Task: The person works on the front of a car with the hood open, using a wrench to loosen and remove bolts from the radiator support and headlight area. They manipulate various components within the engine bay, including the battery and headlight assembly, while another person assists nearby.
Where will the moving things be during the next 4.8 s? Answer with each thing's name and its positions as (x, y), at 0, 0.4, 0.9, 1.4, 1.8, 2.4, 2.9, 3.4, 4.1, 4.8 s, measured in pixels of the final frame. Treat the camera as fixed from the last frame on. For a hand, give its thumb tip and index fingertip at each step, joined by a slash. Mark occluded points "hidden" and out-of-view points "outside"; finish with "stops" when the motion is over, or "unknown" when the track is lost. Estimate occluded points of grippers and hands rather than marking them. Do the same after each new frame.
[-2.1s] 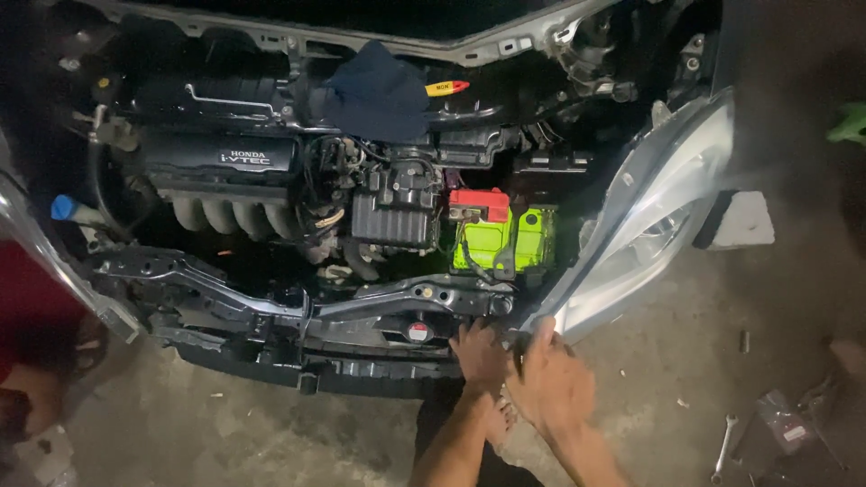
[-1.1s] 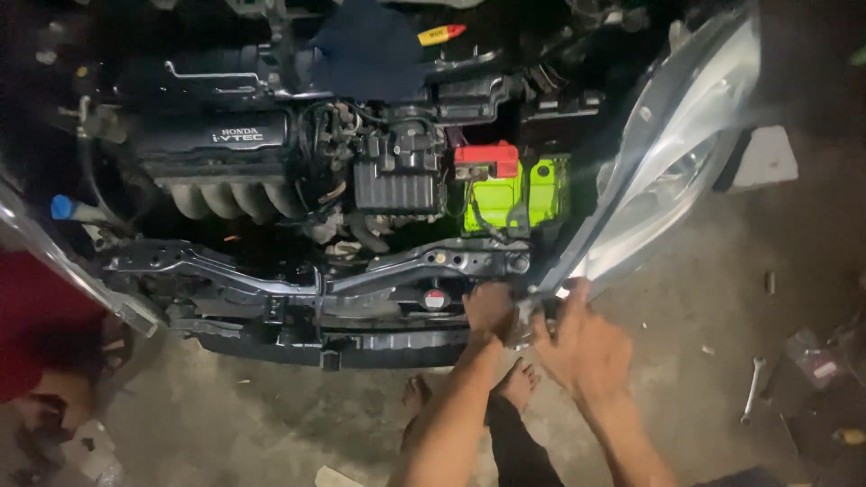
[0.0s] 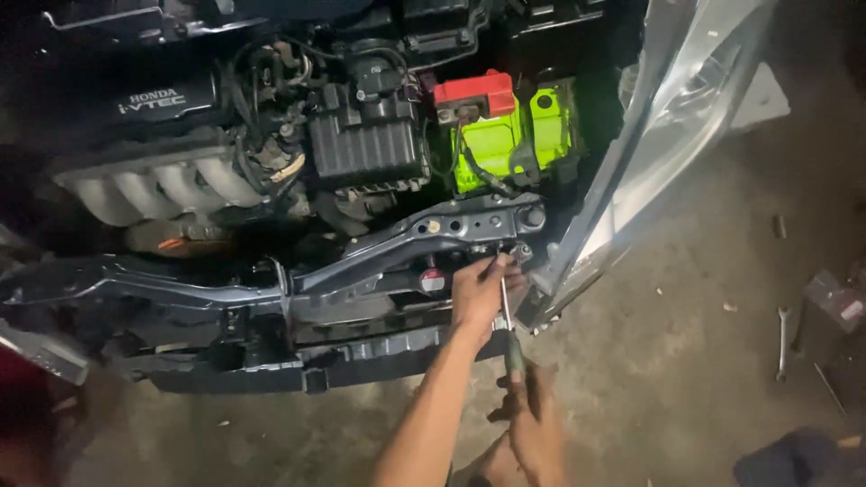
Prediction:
left hand: (504, 259)/(515, 259) (508, 257)/(507, 257) (505, 256)/(505, 254) (506, 254)/(502, 251) (506, 256)/(502, 251) (509, 254)/(504, 252) (512, 252)/(506, 250) (511, 253)/(507, 251) (511, 250)/(506, 251) (487, 272)/(489, 265)
right hand: (518, 371)/(511, 361) (512, 366)/(495, 367) (515, 363)/(503, 358) (525, 364)/(503, 367) (533, 357)/(519, 364) (532, 353)/(506, 367) (509, 352)/(514, 357) (516, 358)/(522, 369) (529, 358)/(522, 367) (507, 366)/(507, 369)

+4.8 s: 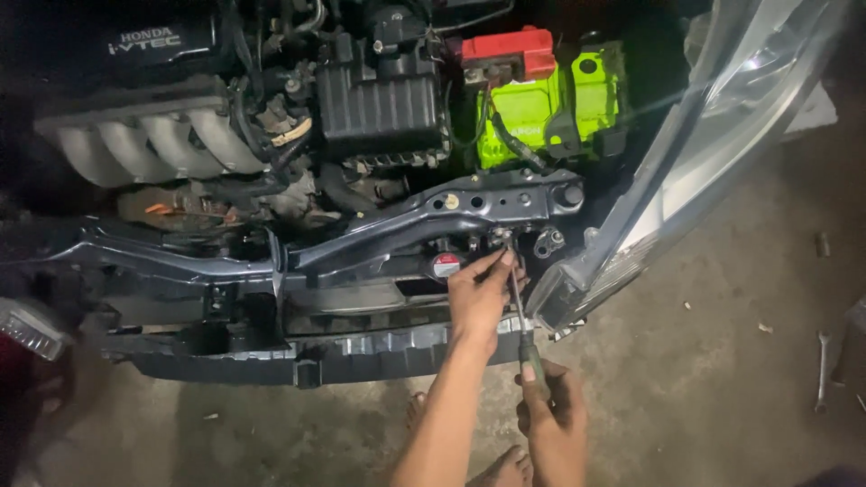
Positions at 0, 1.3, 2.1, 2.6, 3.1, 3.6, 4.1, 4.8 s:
right hand: (529, 367)/(528, 372) (543, 355)/(524, 367) (540, 348)/(523, 361) (517, 354)/(522, 366) (545, 359)/(509, 375) (502, 370)/(515, 369) (545, 361)/(513, 367) (539, 352)/(503, 367)

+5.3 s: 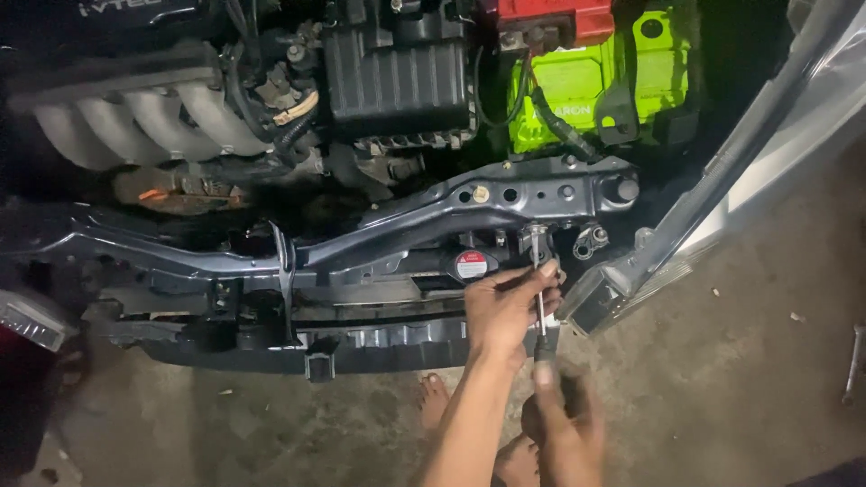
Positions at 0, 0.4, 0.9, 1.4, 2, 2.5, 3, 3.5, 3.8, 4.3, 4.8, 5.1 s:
green-handled screwdriver: (543, 335) (542, 335) (552, 337) (516, 376) (308, 364) (137, 296) (146, 292) (118, 289) (145, 284) (139, 288) (110, 286) (124, 289)
left hand: (559, 269)/(550, 268) (554, 264)/(548, 265) (555, 254)/(548, 251) (500, 291)/(502, 288) (221, 358)/(219, 324) (176, 301)/(177, 281) (196, 292)/(184, 284) (171, 294)/(167, 294) (172, 292)/(174, 292) (172, 293)/(175, 291) (166, 294)/(180, 293) (174, 295)/(182, 292)
right hand: (550, 369)/(544, 378) (548, 370)/(548, 380) (577, 367)/(549, 381) (538, 413)/(535, 417) (335, 399)/(371, 365) (50, 342)/(33, 295) (46, 323)/(56, 279) (31, 294)/(43, 281) (103, 287)/(98, 265) (83, 281)/(88, 264) outside/(5, 224) (30, 286)/(40, 251)

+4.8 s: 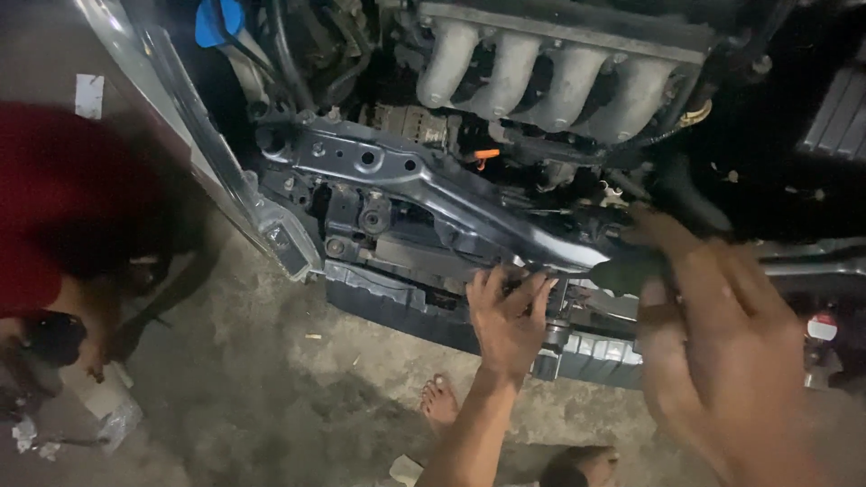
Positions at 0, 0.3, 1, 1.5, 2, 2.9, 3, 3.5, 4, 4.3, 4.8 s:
green-handled screwdriver: (593, 276) (587, 279) (595, 288) (596, 266) (608, 271) (596, 262) (595, 261) (589, 257) (607, 265) (619, 293) (467, 328)
left hand: (552, 280)/(551, 279) (553, 282)/(551, 279) (554, 283)/(555, 275) (556, 279)/(555, 282) (560, 281)/(556, 279) (553, 282)/(543, 293) (558, 283)/(551, 287) (555, 282)/(555, 279) (559, 286)/(556, 284) (563, 290)/(560, 284) (429, 248)/(444, 235)
right hand: (655, 287)/(645, 209) (611, 274)/(648, 243) (639, 302)/(665, 272) (664, 259)/(664, 216) (631, 283)/(655, 232) (617, 265)/(628, 206) (632, 275)/(636, 195) (606, 284)/(638, 232) (640, 285)/(678, 276) (645, 310)/(693, 295) (456, 374)/(454, 384)

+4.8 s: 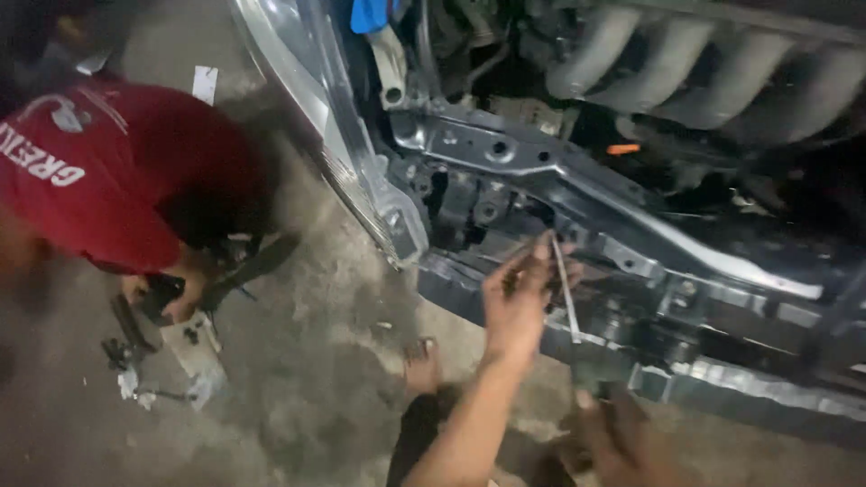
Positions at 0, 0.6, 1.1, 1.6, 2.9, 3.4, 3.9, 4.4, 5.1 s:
green-handled screwdriver: (578, 344) (449, 288) (455, 291) (450, 291) (461, 293) (452, 290) (451, 292) (430, 288) (432, 289)
left hand: (547, 258)/(558, 245) (477, 215)/(482, 213) (477, 219)/(474, 212) (468, 220)/(470, 212) (477, 225)/(474, 219) (475, 226)/(476, 218) (476, 226)/(471, 215) (444, 216)/(447, 214) (447, 216)/(454, 219)
right hand: (561, 390)/(554, 401) (417, 306)/(459, 314) (450, 325)/(446, 332) (453, 334)/(446, 329) (473, 330)/(442, 334) (450, 313)/(432, 323) (443, 314)/(441, 328) (428, 310)/(414, 323) (446, 310)/(416, 316)

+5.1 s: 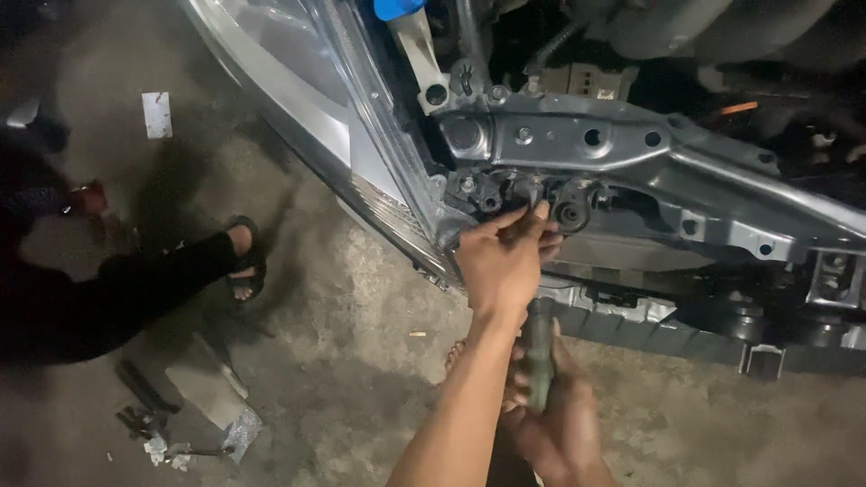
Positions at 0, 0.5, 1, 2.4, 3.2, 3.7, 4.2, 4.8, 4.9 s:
green-handled screwdriver: (540, 302) (543, 299) (545, 297) (508, 300) (497, 294) stops
left hand: (547, 209)/(548, 209) (549, 204)/(546, 203) (553, 205)/(540, 201) (517, 205)/(512, 200) (506, 210)/(505, 205) (506, 212)/(496, 204) (507, 220)/(503, 212) stops
right hand: (558, 323)/(522, 337) (570, 323)/(536, 328) (553, 328)/(539, 348) (529, 323)/(513, 341) (521, 325)/(488, 337) (518, 326)/(499, 331) (481, 345)/(501, 338) (514, 327)/(513, 326) (501, 326)/(518, 324)

